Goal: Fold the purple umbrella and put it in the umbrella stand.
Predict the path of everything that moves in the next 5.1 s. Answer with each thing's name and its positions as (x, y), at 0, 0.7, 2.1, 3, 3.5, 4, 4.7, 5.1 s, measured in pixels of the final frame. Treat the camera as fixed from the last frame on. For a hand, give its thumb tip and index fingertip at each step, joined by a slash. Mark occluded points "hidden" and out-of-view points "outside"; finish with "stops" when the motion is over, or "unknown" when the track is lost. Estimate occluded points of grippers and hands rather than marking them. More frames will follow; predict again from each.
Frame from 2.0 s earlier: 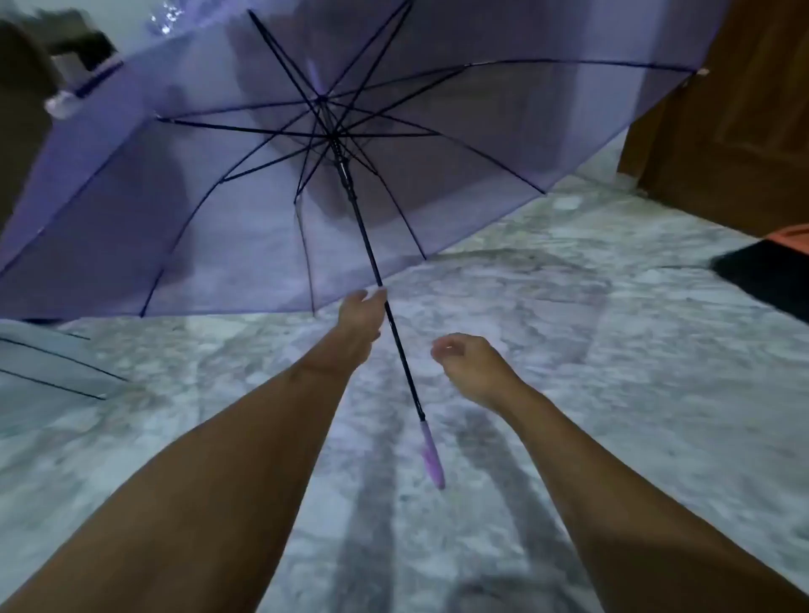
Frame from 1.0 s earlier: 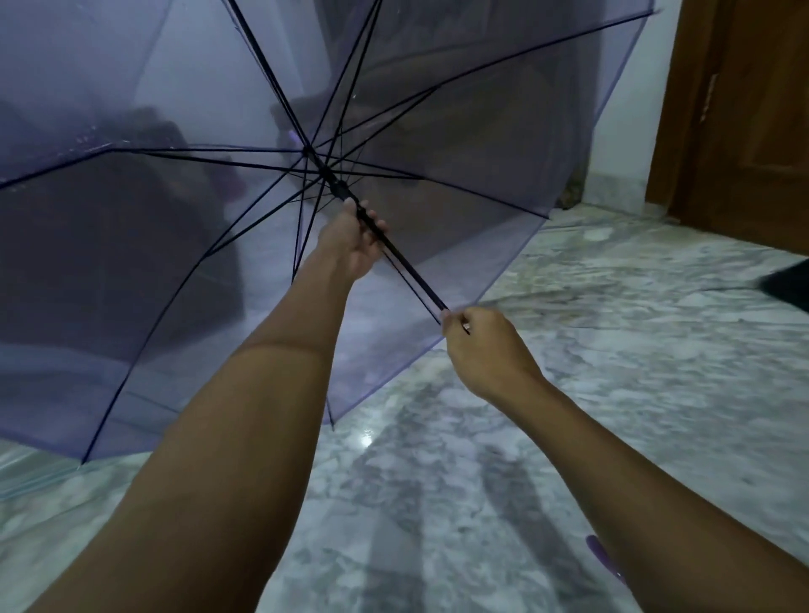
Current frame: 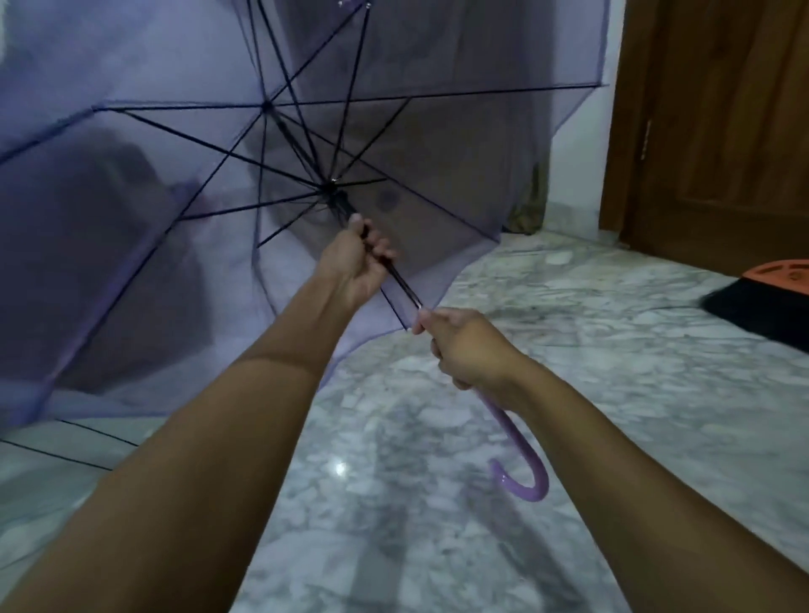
purple translucent umbrella: (329, 190) (318, 202) (435, 267) (491, 62) hidden hidden hidden hidden
left hand: (365, 219)/(374, 231) (353, 223)/(361, 232) (407, 338)/(408, 231) (468, 31)/(480, 14) unknown
right hand: (422, 303)/(417, 332) (419, 301)/(437, 338) (509, 276)/(539, 312) (558, 71)/(578, 120) unknown

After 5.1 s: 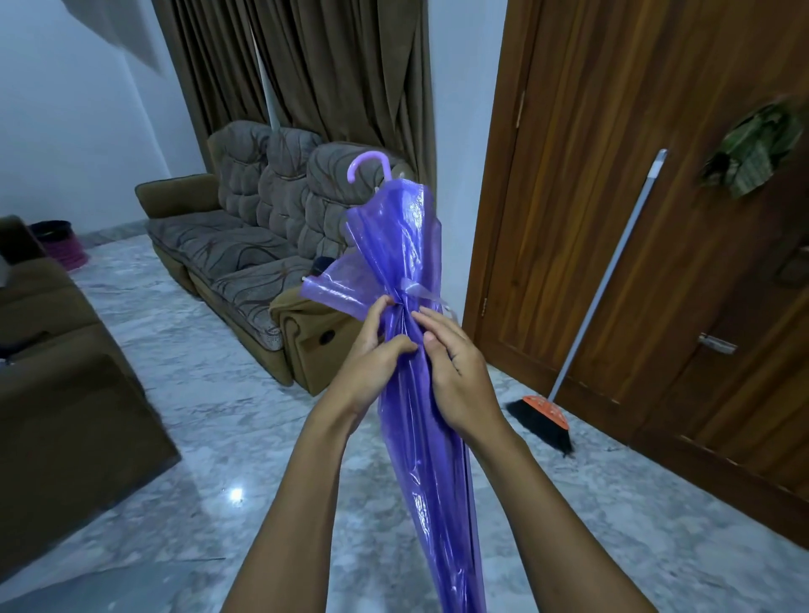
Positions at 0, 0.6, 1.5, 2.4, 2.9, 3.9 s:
purple translucent umbrella: (411, 367) (427, 362) (498, 373) (789, 362) outside outside
left hand: (416, 341)/(402, 293) (433, 345)/(396, 283) (496, 354)/(490, 305) outside/(795, 324) outside outside
right hand: (428, 333)/(410, 311) (459, 297)/(459, 278) (522, 310)/(508, 312) outside outside outside

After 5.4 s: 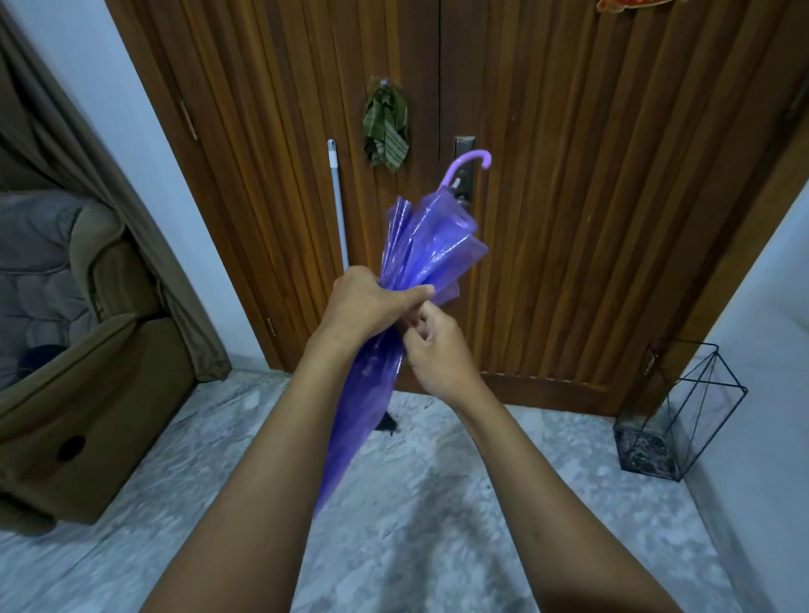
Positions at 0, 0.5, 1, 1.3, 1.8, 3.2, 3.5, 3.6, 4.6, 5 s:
purple translucent umbrella: (386, 329) (386, 345) (393, 333) (395, 336) (388, 325) (399, 315) (396, 314) (390, 306) (383, 307) (390, 297)
left hand: (432, 286)/(396, 298) (383, 260)/(378, 287) (383, 271)/(392, 284) (416, 350)/(395, 295) (406, 360)/(398, 307) (412, 334)/(396, 291) (411, 321)/(386, 281) (395, 315)/(385, 281) (413, 320)/(404, 278) (404, 324)/(392, 278)
right hand: (398, 319)/(388, 317) (403, 306)/(404, 322) (405, 318)/(407, 329) (409, 304)/(410, 318) (410, 308)/(400, 308) (414, 297)/(410, 298) (409, 291)/(410, 294) (409, 287)/(407, 289) (401, 279)/(397, 277) (414, 273)/(410, 267)

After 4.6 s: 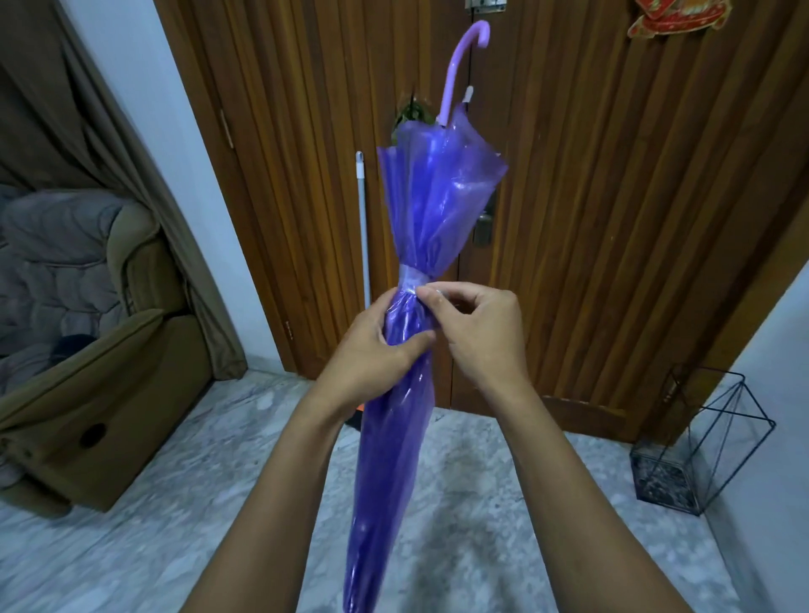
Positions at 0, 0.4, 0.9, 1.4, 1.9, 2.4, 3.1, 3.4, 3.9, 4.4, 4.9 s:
purple translucent umbrella: (407, 313) (414, 304) (421, 313) (420, 316) (433, 308) (480, 283) (726, 301) (798, 292) (793, 254) (793, 274) (731, 369)
left hand: (436, 327)/(429, 286) (426, 331)/(417, 286) (432, 341)/(420, 288) (433, 347)/(426, 295) (442, 324)/(430, 274) (469, 268)/(463, 248) (723, 291)/(726, 276) (789, 286)/(790, 275) (773, 255)/(787, 248) (787, 271)/(786, 263) (727, 367)/(727, 367)
right hand: (425, 287)/(421, 285) (438, 282)/(434, 276) (440, 290)/(430, 291) (436, 295)/(423, 302) (447, 288)/(440, 292) (487, 276)/(496, 261) (746, 278)/(797, 275) outside outside (799, 278)/outside (735, 367)/(743, 363)

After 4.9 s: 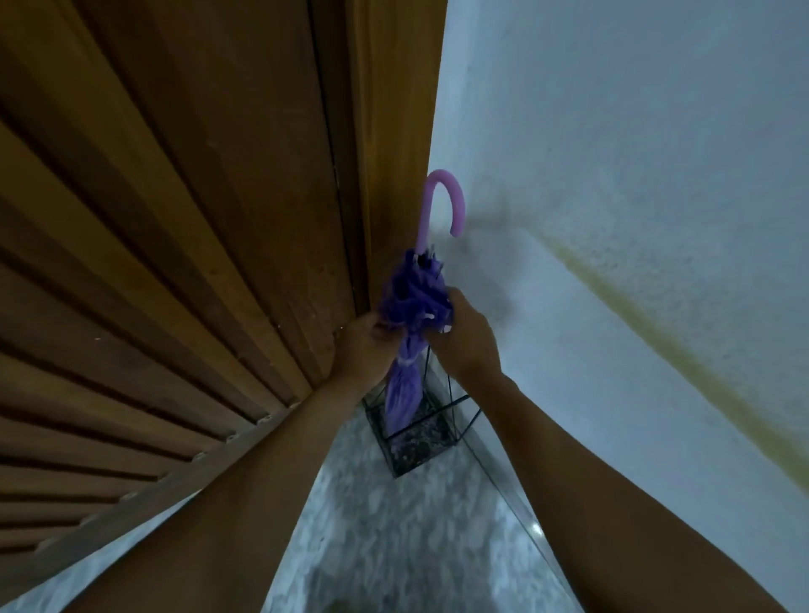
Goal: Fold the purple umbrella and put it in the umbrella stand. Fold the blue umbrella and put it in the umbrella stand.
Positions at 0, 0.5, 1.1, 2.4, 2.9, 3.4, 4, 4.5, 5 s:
left hand: (406, 327)/(406, 327) (403, 341)/(400, 353) (400, 339)/(387, 328) unknown
right hand: (419, 319)/(428, 298) (422, 335)/(431, 321) (439, 310)/(443, 300) unknown

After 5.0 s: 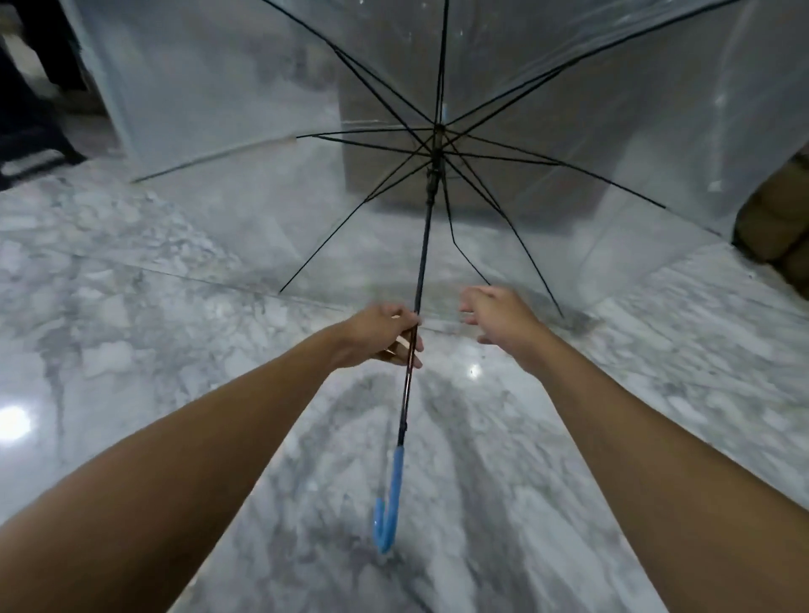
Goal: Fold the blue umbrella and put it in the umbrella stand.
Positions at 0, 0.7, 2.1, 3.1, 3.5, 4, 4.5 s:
pale blue translucent umbrella: (434, 177) (423, 161) (365, 134) (383, 133) (304, 128) (436, 70) (433, 91)
left hand: (417, 314)/(420, 328) (426, 267)/(427, 283) (405, 174)/(421, 189) (436, 173)/(444, 192) (361, 167)/(362, 172) (479, 149)/(498, 168) (487, 173)/(496, 161)
right hand: (463, 290)/(456, 306) (478, 282)/(456, 294) (447, 254)/(436, 287) (467, 231)/(467, 256) (466, 298)/(489, 335) (491, 213)/(513, 249) (501, 224)/(522, 264)

